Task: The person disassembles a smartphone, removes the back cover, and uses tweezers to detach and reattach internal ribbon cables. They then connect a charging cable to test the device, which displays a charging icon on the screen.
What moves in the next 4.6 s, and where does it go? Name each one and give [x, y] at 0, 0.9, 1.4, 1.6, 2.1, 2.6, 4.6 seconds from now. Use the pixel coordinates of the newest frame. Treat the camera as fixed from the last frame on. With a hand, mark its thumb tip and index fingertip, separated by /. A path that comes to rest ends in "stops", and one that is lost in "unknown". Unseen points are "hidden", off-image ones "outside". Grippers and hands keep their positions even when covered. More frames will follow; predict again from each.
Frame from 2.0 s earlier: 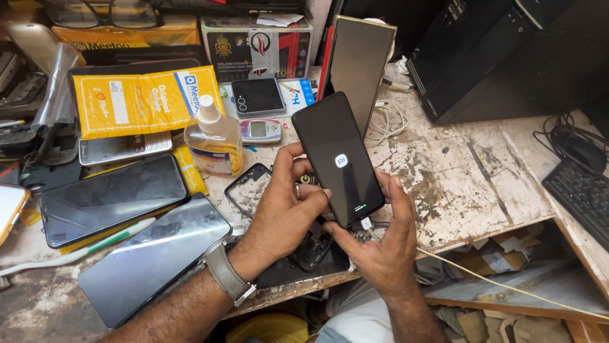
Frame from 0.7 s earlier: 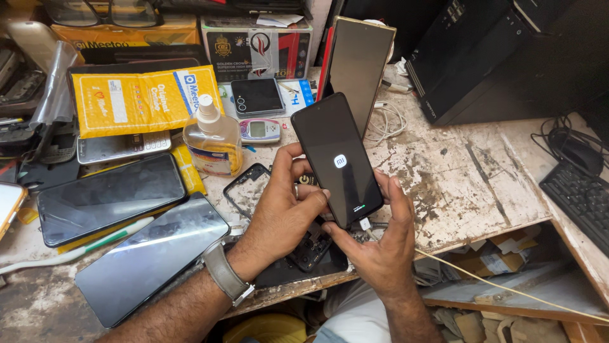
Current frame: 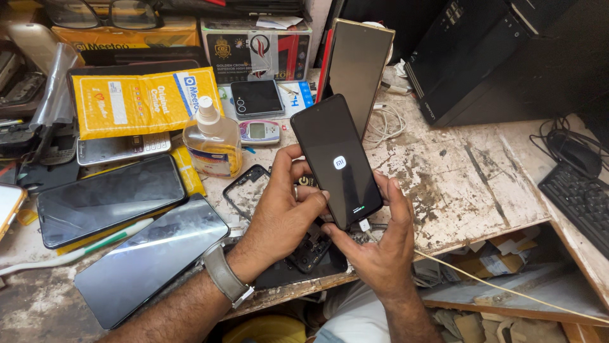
black smartphone with exposed back: [337, 161] [338, 161] [336, 161] [336, 161] [337, 161] [337, 161] [324, 154]
white charging cable: [428, 257] [428, 256] [427, 257] [427, 257] [427, 257] [422, 254] [411, 248]
left hand: [323, 196]/[311, 149] [325, 195]/[314, 150] [323, 196]/[311, 149] [323, 196]/[311, 150] [323, 195]/[312, 150] [322, 195]/[310, 149] [312, 190]/[295, 145]

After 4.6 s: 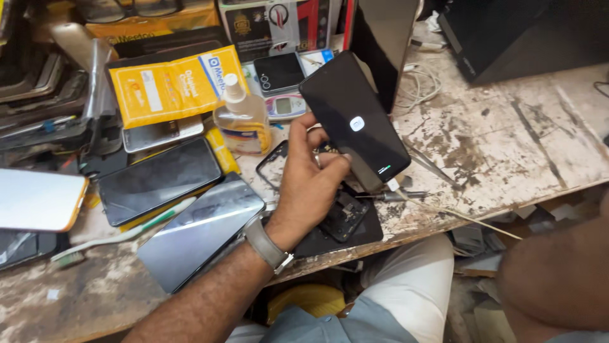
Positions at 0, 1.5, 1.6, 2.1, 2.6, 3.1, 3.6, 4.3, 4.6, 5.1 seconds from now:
white charging cable: [453, 212] [517, 229] [488, 219] [466, 213] [464, 212] [464, 212] [465, 213] stops

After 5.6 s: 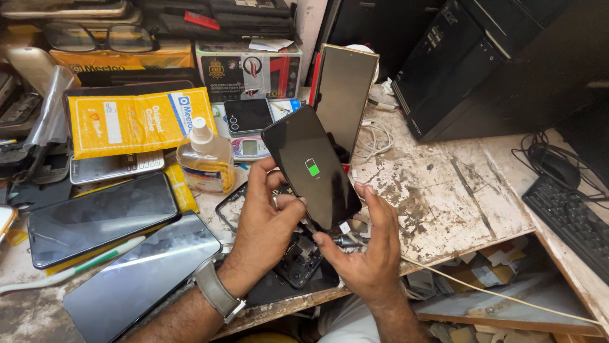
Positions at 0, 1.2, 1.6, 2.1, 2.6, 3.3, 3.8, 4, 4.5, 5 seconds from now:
black smartphone with exposed back: [311, 169] [333, 176] [310, 178] [320, 185] [320, 185] [322, 182] [323, 209] [320, 215] [330, 191] [331, 191]
white charging cable: [412, 262] [456, 304] [452, 314] [404, 294] [406, 294] [402, 289] [400, 321] [399, 329] [396, 306] [395, 306]
left hand: [301, 203]/[288, 160] [324, 210]/[312, 149] [343, 228]/[310, 141] [351, 236]/[307, 139] [353, 236]/[298, 136] [352, 233]/[291, 138] [335, 260]/[331, 152] [332, 265]/[331, 153] [357, 247]/[309, 142] [358, 244]/[301, 140]
right hand: [317, 236]/[367, 190] [362, 218]/[365, 196] [336, 246]/[337, 212] [356, 201]/[350, 191] [355, 198]/[352, 192] [358, 194]/[354, 186] [350, 210]/[335, 170] [339, 219]/[326, 176] [359, 208]/[347, 173] [360, 204]/[345, 173]

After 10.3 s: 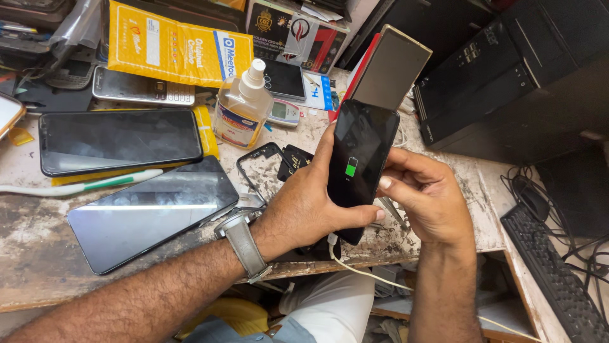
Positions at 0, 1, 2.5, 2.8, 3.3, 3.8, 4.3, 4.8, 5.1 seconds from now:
black smartphone with exposed back: [359, 169] [358, 169] [351, 181] [341, 185] [340, 186] [339, 188] [335, 189] [340, 194] [350, 206]
white charging cable: [395, 284] [394, 284] [404, 294] [383, 304] [370, 302] [369, 303] [375, 309] [389, 305] [399, 308]
left hand: [379, 217]/[330, 115] [377, 216]/[330, 116] [362, 226]/[364, 130] [335, 237]/[372, 142] [333, 240]/[372, 145] [331, 238]/[366, 171] [321, 229]/[360, 192] [323, 228]/[376, 185] [329, 238]/[382, 208]
right hand: [383, 182]/[376, 153] [382, 182]/[374, 152] [379, 195]/[374, 157] [364, 220]/[366, 177] [352, 228]/[362, 174] [342, 219]/[353, 161] [344, 207]/[352, 157] [392, 168]/[403, 127] [361, 154]/[344, 119]

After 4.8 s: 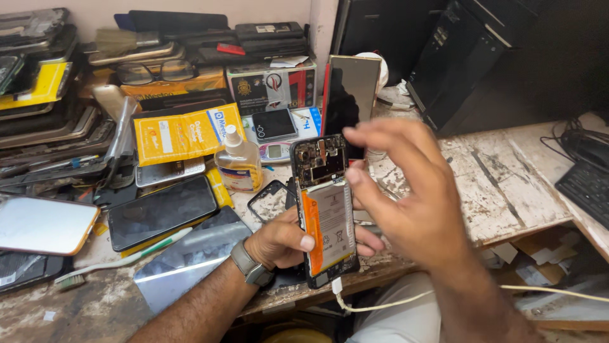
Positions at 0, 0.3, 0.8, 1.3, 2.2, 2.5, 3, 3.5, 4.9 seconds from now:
black smartphone with exposed back: [325, 210] [332, 219] [338, 220] [341, 222] [338, 220] [338, 218] [339, 218] [349, 217] [521, 282]
white charging cable: [395, 303] [398, 303] [400, 303] [402, 306] [397, 309] [396, 309] [397, 309] [400, 303] outside
left hand: [308, 244]/[366, 192] [314, 251]/[376, 211] [328, 260]/[381, 214] [321, 255]/[380, 216] [304, 238]/[378, 207] [299, 235]/[373, 208] [302, 236]/[371, 219] [320, 237]/[378, 209] [481, 337]/[472, 237]
right hand: [350, 176]/[346, 140] [323, 172]/[303, 148] [327, 170]/[317, 159] [336, 177]/[318, 157] [328, 171]/[316, 149] [326, 171]/[315, 149] [328, 170]/[317, 149] [352, 170]/[344, 148] [574, 315]/outside

